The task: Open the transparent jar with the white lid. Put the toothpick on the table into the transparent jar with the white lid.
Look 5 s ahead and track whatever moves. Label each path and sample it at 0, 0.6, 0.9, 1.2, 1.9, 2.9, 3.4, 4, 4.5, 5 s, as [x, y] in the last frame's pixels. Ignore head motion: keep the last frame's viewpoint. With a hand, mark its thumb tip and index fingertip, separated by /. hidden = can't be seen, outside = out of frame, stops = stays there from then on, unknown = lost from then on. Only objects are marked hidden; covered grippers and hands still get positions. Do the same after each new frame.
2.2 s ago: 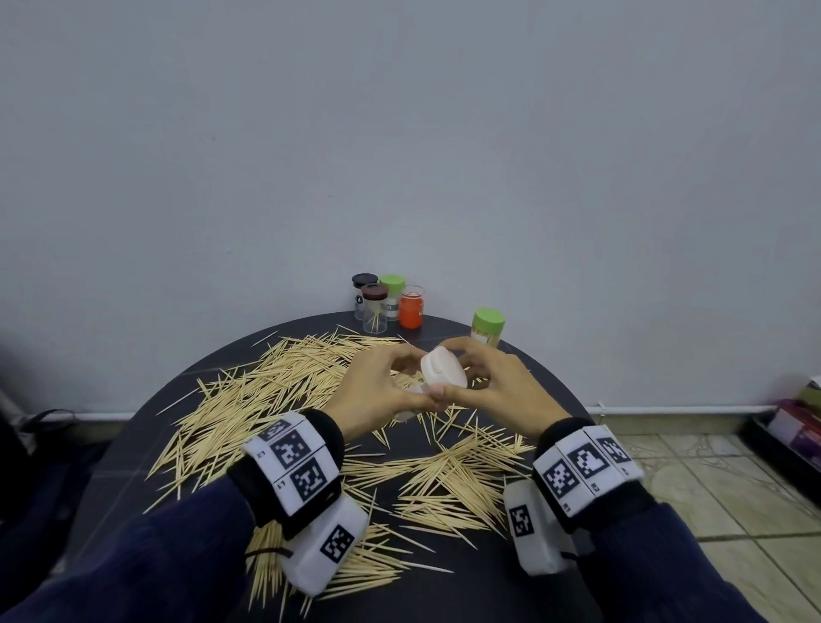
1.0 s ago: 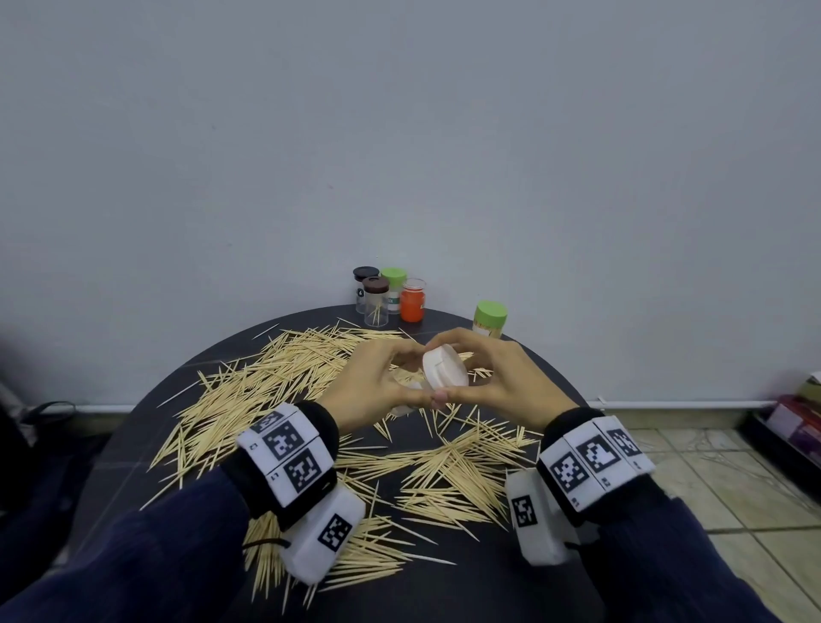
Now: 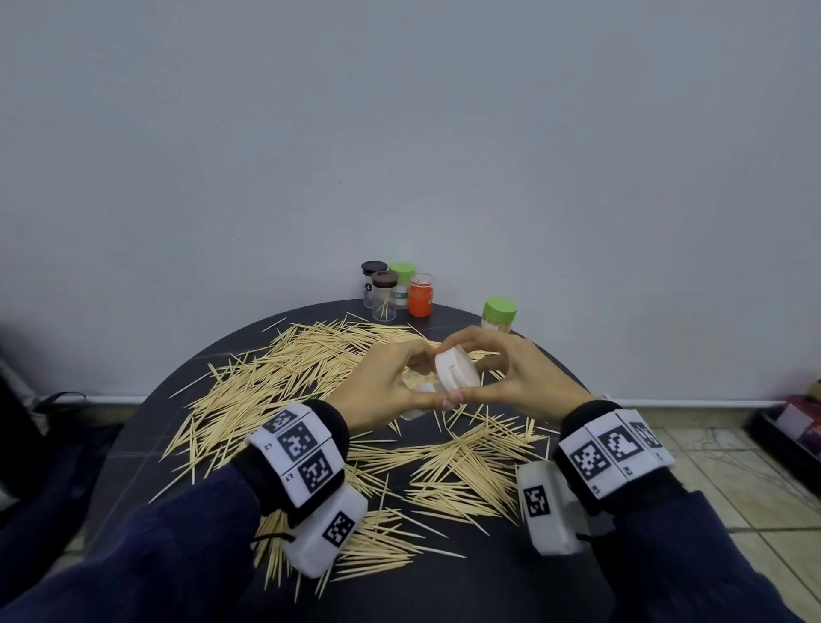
transparent plastic jar: [419, 387] [416, 381] [415, 374] [420, 373] [425, 381] [419, 381] [413, 374] [412, 376] [390, 354] [385, 350]
white jar lid: [457, 370] [470, 349] [484, 357] [511, 362] [568, 407] stops
left hand: [456, 401]/[448, 356] [442, 397]/[426, 369] [444, 378]/[428, 351] [444, 380]/[431, 345] [454, 394]/[439, 349] [444, 394]/[431, 351] [438, 387]/[423, 347] [438, 389]/[424, 347] [414, 365]/[397, 326] [407, 361]/[389, 322]
right hand: [445, 397]/[439, 349] [450, 375]/[448, 338] [463, 386]/[460, 345] [488, 379]/[494, 346] [579, 418]/[553, 385] [532, 455]/[527, 419] [451, 460]/[444, 411] [496, 497]/[497, 444] [433, 451]/[428, 424] [413, 448]/[394, 406]

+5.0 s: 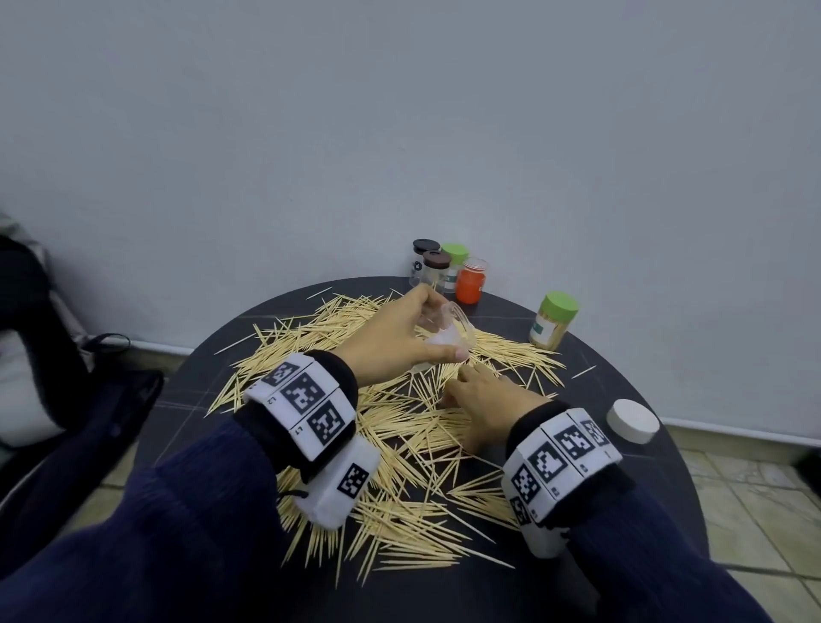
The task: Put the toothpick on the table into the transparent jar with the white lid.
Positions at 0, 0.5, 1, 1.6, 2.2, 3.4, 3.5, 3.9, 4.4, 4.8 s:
transparent plastic jar: [445, 335] [447, 340] [446, 333] [426, 333] [441, 365] [444, 348] [443, 350] [452, 355] [444, 349] [443, 347]
bunch of toothpicks: [436, 414] [430, 409] [446, 387] [495, 320] [484, 308] [456, 341] [453, 342] [463, 346] [455, 340] [454, 338]
left hand: [471, 350]/[451, 306] [472, 356]/[455, 312] [472, 350]/[454, 305] [455, 345]/[432, 306] [476, 362]/[462, 335] [476, 347]/[464, 313] [477, 346]/[464, 313] [484, 353]/[470, 318] [478, 351]/[460, 324] [475, 348]/[460, 317]
right hand: [458, 441]/[440, 393] [439, 419]/[430, 399] [454, 388]/[440, 374] [489, 304]/[476, 302] [482, 293]/[464, 289] [483, 359]/[483, 345] [504, 392]/[514, 368] [606, 503]/[608, 467] [519, 447]/[511, 425] [505, 509]/[473, 414]

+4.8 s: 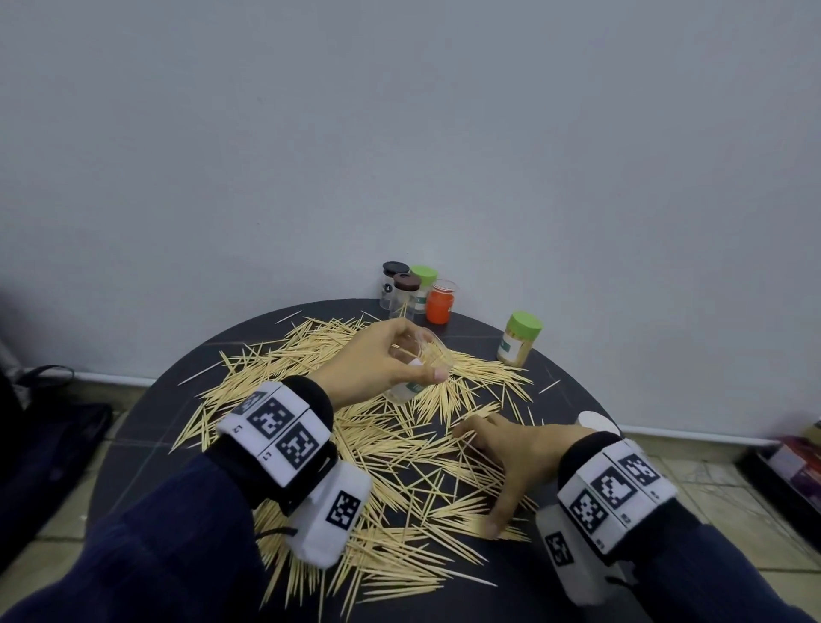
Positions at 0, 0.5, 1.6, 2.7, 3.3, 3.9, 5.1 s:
transparent plastic jar: [418, 369] [419, 375] [415, 381] [399, 363] [419, 398] [417, 371] [407, 366]
bunch of toothpicks: hidden [456, 463] [427, 448] [453, 356] [479, 314] [437, 331] [412, 349]
left hand: [450, 369]/[433, 338] [452, 377]/[440, 341] [448, 387]/[437, 349] [427, 368]/[407, 334] [450, 397]/[438, 361] [442, 362]/[437, 337] [431, 357]/[425, 329]
right hand: [484, 527]/[448, 434] [468, 478]/[448, 422] [450, 450]/[439, 435] [444, 364]/[437, 370] [472, 296]/[466, 293] [431, 315]/[415, 306] [404, 332]/[394, 330]

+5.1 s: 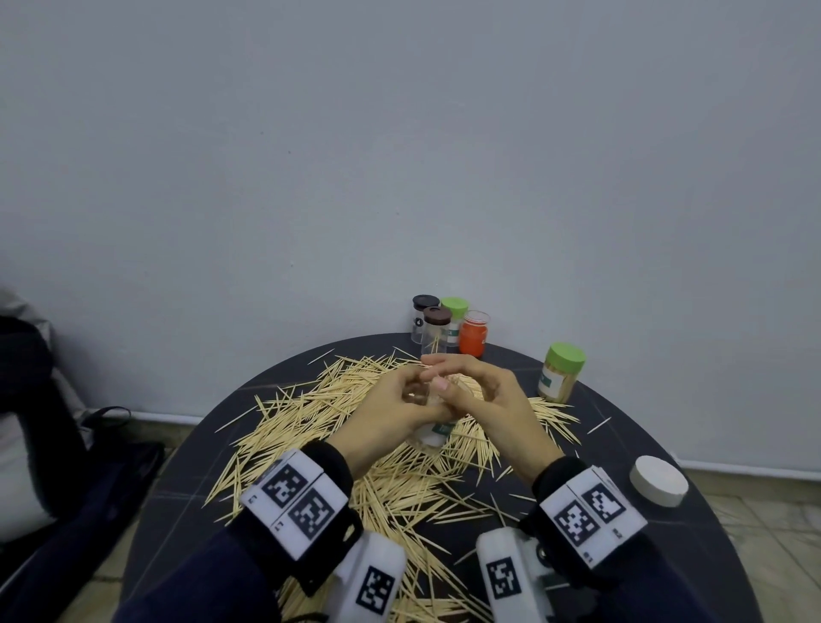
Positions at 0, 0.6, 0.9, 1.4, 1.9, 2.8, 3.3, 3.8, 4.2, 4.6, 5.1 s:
transparent plastic jar: [437, 414] [432, 406] [426, 397] [432, 400] [343, 371] [276, 361] [293, 366] [303, 368] [324, 369] [360, 372] [409, 395]
bunch of toothpicks: hidden hidden hidden hidden hidden [311, 562] [357, 523] [349, 494] [386, 419] [446, 379] [478, 330]
left hand: [462, 404]/[455, 373] [462, 396]/[446, 368] [461, 414]/[445, 366] [463, 423]/[446, 369] [374, 391]/[362, 346] [308, 371]/[296, 328] [322, 376]/[310, 333] [332, 381]/[318, 339] [353, 375]/[340, 334] [393, 389]/[375, 349] [414, 413]/[410, 368]
right hand: [431, 379]/[421, 377] [446, 363]/[447, 374] [443, 375]/[424, 375] [459, 358]/[441, 384] [400, 471]/[413, 438] [308, 577]/[278, 562] [353, 533]/[326, 507] [346, 487]/[343, 481] [374, 420]/[369, 424] [435, 376]/[422, 383] [469, 312]/[465, 311]

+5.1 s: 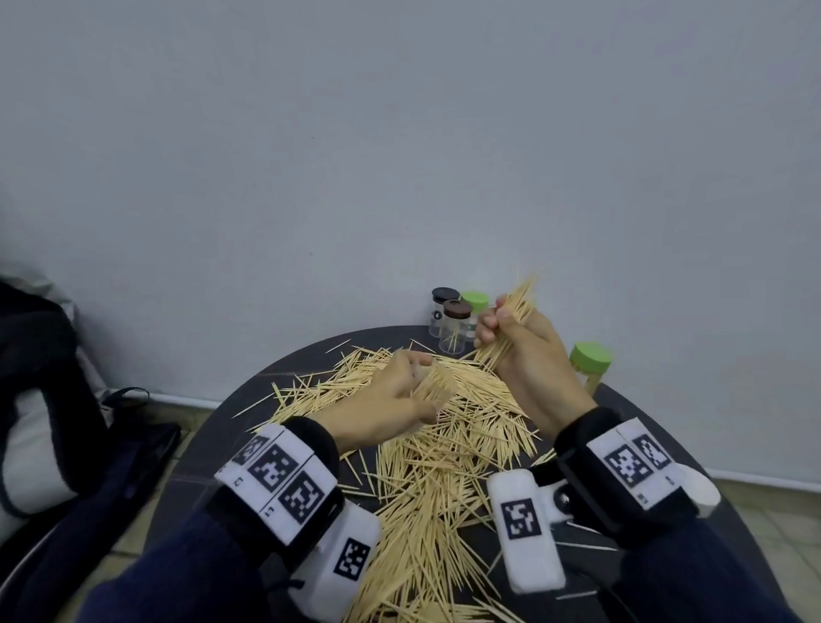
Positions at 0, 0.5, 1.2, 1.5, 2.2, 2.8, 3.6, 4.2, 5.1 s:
transparent plastic jar: [430, 389] [454, 401] [450, 397] [452, 397] [426, 370] [429, 375] [421, 366] [423, 373] [425, 377]
bunch of toothpicks: [505, 325] [480, 346] [464, 367] [461, 373] [430, 360] [432, 378] [426, 377] [428, 383] [429, 386]
left hand: [435, 408]/[431, 361] [480, 406]/[462, 356] [477, 400]/[462, 348] [474, 404]/[467, 341] [454, 385]/[435, 335] [447, 410]/[451, 347] [437, 401]/[434, 339] [436, 405]/[438, 343] [440, 411]/[444, 350]
right hand: [496, 306]/[493, 305] [477, 320]/[466, 318] [477, 319]/[445, 334] [472, 332]/[459, 337] [450, 346]/[441, 344] [450, 362]/[455, 357] [450, 364]/[449, 354] [441, 378]/[446, 378] [454, 359]/[460, 364]

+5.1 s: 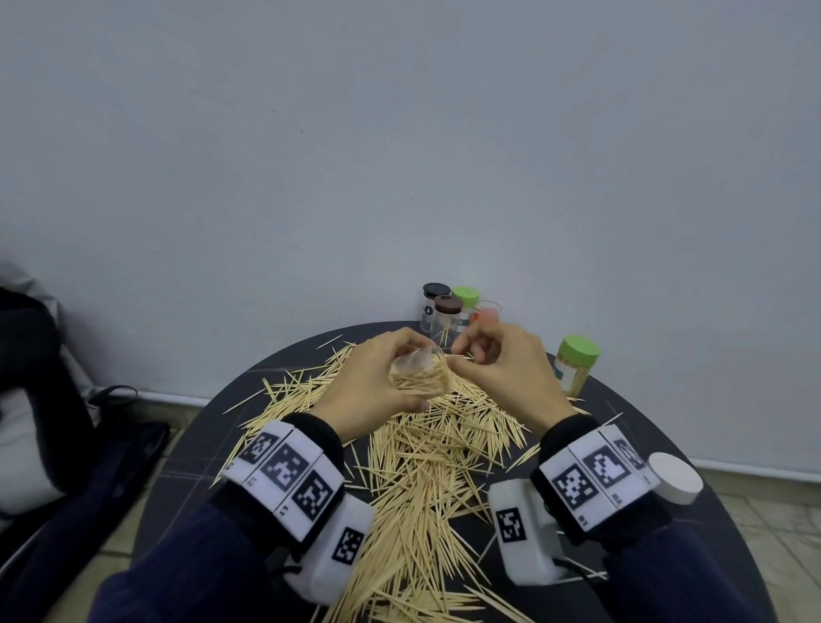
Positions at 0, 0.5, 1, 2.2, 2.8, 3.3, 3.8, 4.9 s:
transparent plastic jar: [417, 371] [423, 380] [399, 363] [373, 359] [378, 361] [392, 367] [401, 368] [433, 410]
bunch of toothpicks: [421, 380] [428, 391] [406, 374] [380, 369] [385, 370] [399, 376] [409, 378] hidden
bunch of toothpicks: hidden hidden hidden [407, 456] [422, 427] [450, 423] [481, 379] [450, 408]
left hand: [431, 404]/[435, 344] [441, 415]/[445, 353] [414, 395]/[411, 337] [389, 391]/[386, 331] [394, 392]/[393, 332] [409, 399]/[408, 341] [418, 401]/[413, 345] [447, 441]/[451, 383]
right hand: [445, 353]/[451, 358] [436, 367]/[421, 384] [465, 393]/[441, 373] [411, 458]/[414, 438] [427, 439]/[424, 440] [463, 431]/[458, 450] [474, 375]/[473, 398] [435, 380]/[455, 350]

